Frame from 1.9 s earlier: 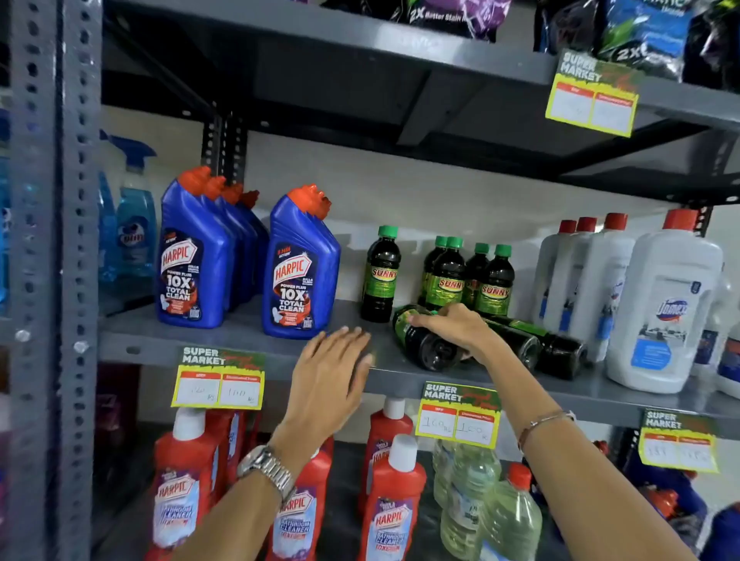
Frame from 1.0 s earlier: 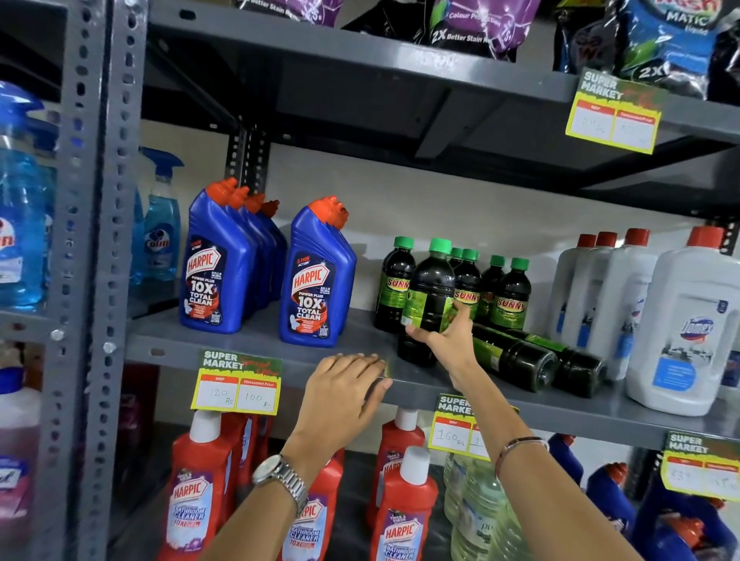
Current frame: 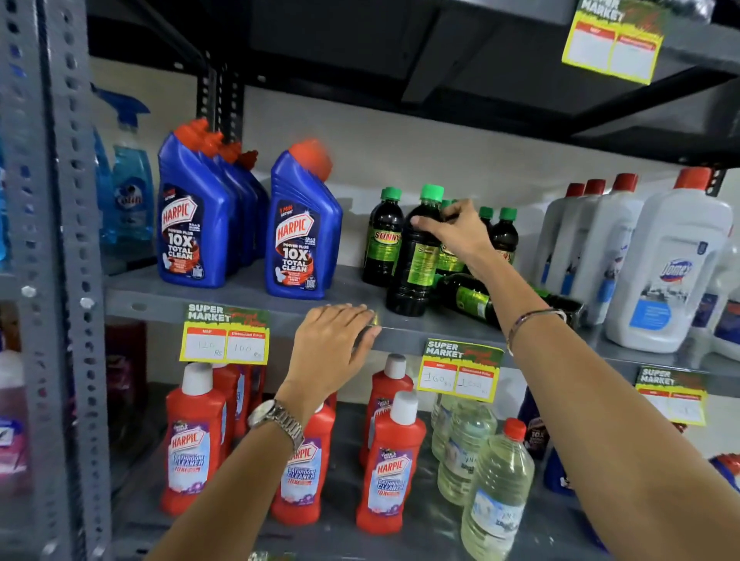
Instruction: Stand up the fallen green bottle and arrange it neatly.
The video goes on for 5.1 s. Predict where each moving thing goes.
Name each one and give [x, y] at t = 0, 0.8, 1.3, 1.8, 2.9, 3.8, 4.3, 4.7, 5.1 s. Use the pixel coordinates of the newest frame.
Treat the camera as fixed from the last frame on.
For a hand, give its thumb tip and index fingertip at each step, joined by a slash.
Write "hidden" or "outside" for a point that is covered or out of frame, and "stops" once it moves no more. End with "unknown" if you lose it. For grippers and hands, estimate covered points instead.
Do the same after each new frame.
dark Sunny bottle with green cap: [476, 302] [476, 302] [476, 302] [476, 302] [536, 311] [537, 270] [528, 269] [524, 269] [520, 268]
left hand: [374, 325]/[368, 316] [373, 327]/[367, 316] [372, 326]/[367, 316] [374, 327]/[367, 316] [466, 346]/[457, 329] stops
right hand: [413, 216]/[443, 210] [404, 216]/[430, 206] [415, 221]/[427, 206] [412, 226]/[424, 206] [468, 298]/[499, 295] [481, 277]/[512, 261] [497, 237]/[506, 218] [505, 233]/[507, 221] [506, 230]/[506, 218]

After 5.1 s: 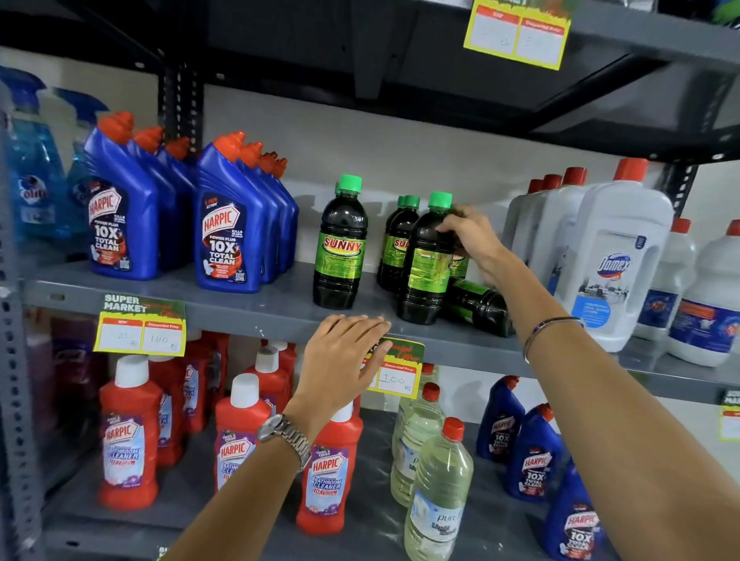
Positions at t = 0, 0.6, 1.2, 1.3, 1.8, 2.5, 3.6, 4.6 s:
dark Sunny bottle with green cap: [478, 305] [478, 305] [478, 305] [478, 305] [478, 305] [492, 285] [503, 273] [498, 272]
left hand: [386, 341]/[384, 325] [385, 341]/[385, 325] [386, 340]/[385, 325] [385, 341]/[386, 326] [392, 339]/[387, 325] [444, 352]/[437, 332] stops
right hand: [437, 224]/[444, 212] [424, 225]/[443, 213] [422, 233]/[433, 216] [422, 233]/[433, 215] [432, 229]/[444, 215] [470, 284]/[504, 264] [488, 238]/[507, 221] [493, 238]/[502, 224]

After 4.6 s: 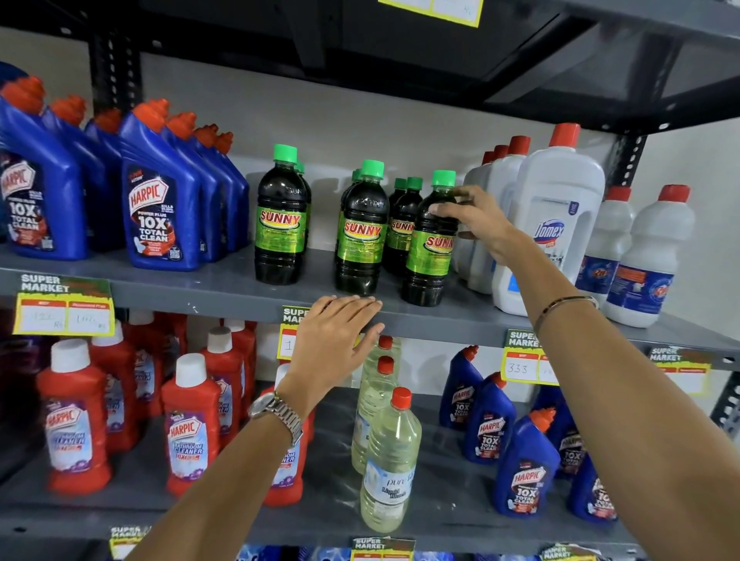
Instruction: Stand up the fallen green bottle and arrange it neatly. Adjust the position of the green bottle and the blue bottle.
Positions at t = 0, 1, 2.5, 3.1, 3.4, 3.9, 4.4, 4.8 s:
left hand: [379, 322]/[376, 303] [382, 322]/[378, 305] [371, 287]/[352, 254] [370, 288]/[339, 242] [305, 245]/[279, 206] [289, 278]/[269, 236] stops
right hand: [431, 207]/[444, 194] [423, 228]/[449, 211] [410, 291]/[420, 269] [408, 290]/[432, 265] [382, 273]/[405, 246] [339, 270]/[378, 253] [328, 269]/[366, 253] [332, 270]/[366, 253]

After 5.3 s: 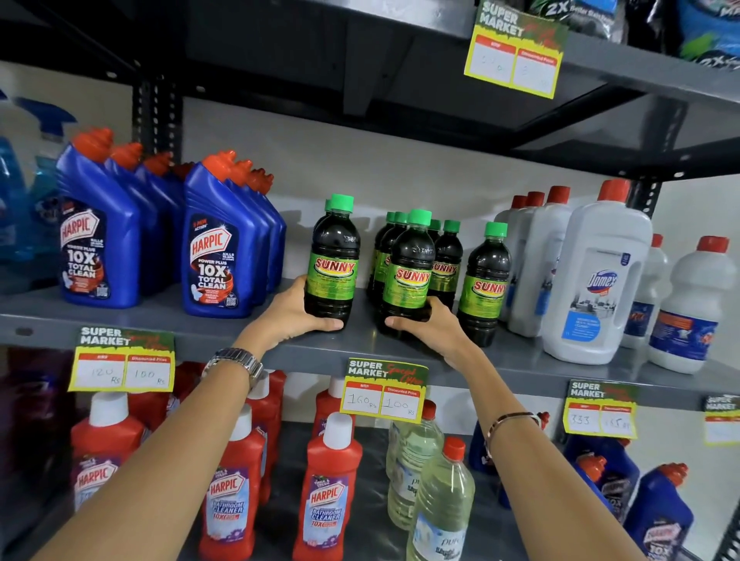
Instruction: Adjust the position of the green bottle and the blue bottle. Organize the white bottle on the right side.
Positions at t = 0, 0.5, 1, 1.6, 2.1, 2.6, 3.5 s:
left hand: [344, 325]/[322, 277] [342, 323]/[305, 266] [141, 250]/[83, 215] [142, 275]/[48, 237] [142, 244]/[75, 219] [529, 290]/[515, 254] [593, 341]/[560, 281]
right hand: [387, 318]/[413, 300] [386, 316]/[417, 299] [253, 300]/[275, 271] [214, 299]/[255, 281] [278, 277]/[291, 265] [618, 316]/[644, 308] [671, 352]/[695, 341]

